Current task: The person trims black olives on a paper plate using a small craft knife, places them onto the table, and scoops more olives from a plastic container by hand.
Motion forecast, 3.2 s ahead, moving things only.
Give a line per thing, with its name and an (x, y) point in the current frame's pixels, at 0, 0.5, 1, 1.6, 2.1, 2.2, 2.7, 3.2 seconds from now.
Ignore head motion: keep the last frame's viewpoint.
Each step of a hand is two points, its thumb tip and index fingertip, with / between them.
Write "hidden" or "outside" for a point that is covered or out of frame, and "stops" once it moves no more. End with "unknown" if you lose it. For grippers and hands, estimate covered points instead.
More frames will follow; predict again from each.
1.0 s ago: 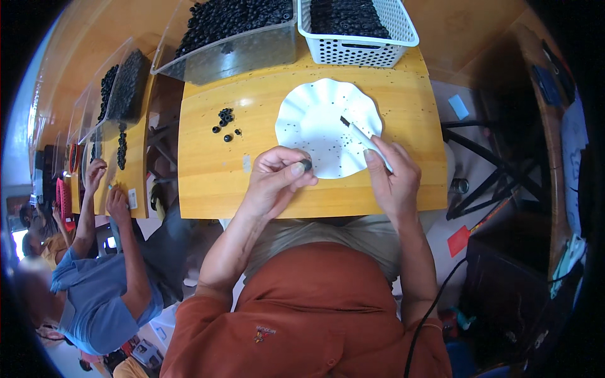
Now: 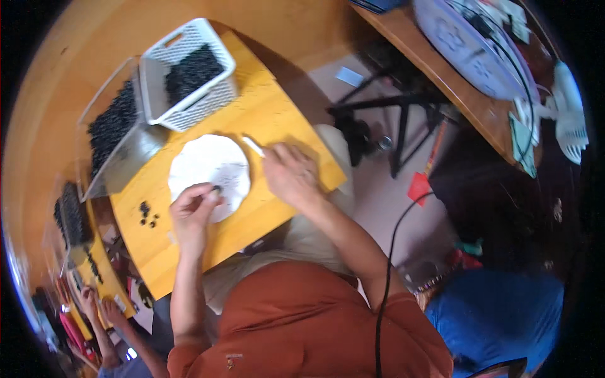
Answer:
left hand: (213, 196)/(212, 188) (178, 88)/(174, 84) (186, 151)/(184, 144) (82, 231)/(71, 220) (151, 252)/(140, 249) (157, 255)/(141, 251) (171, 224)/(135, 215) (161, 210)/(149, 203)

